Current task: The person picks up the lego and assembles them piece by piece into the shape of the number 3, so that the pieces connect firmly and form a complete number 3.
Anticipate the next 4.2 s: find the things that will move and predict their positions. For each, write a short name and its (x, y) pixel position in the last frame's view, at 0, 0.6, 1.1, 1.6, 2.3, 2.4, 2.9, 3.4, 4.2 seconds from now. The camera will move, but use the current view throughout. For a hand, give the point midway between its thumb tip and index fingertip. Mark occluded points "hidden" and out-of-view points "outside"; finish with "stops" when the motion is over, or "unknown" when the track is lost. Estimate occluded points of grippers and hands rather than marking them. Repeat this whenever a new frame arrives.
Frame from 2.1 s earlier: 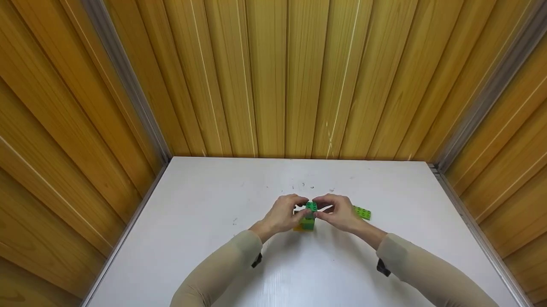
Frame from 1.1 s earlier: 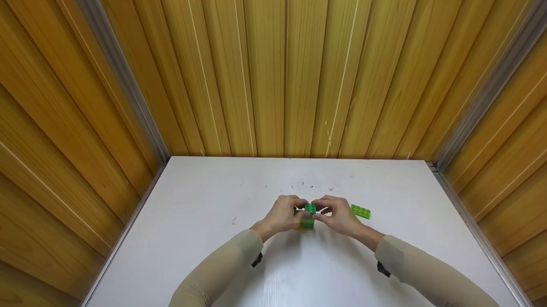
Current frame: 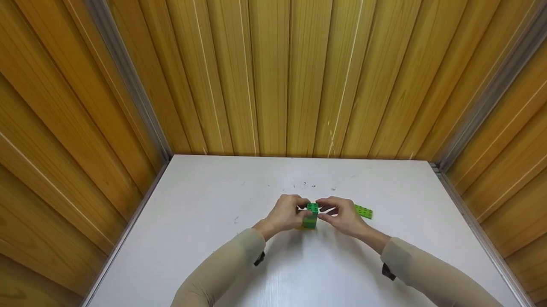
lime green flat lego brick: (364, 211) (364, 211) (364, 211) (364, 211) (364, 211) (364, 211) (360, 211) (360, 210) (353, 207)
right hand: (321, 212) (329, 209) (338, 207) (349, 205) (366, 211) (367, 212) (370, 216) (368, 216) (362, 211)

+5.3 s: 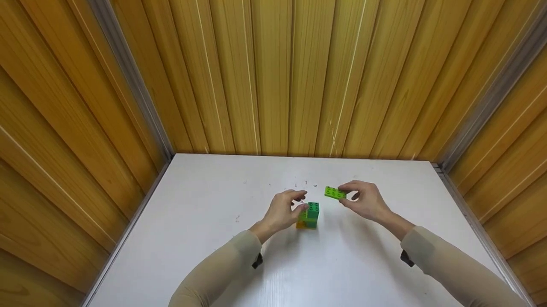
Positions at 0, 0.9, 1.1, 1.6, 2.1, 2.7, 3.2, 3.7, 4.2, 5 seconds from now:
lime green flat lego brick: (335, 194) (312, 200) (310, 202) (308, 204) (308, 204) (309, 205) (311, 203) (313, 198) (314, 193) (309, 186)
dark green square lego brick: (314, 207) (314, 207) hidden hidden hidden hidden (314, 212) (316, 206) (318, 200) (314, 192)
right hand: (343, 198) (319, 204) (318, 205) (315, 208) (317, 207) (317, 208) (320, 208) (323, 204) stops

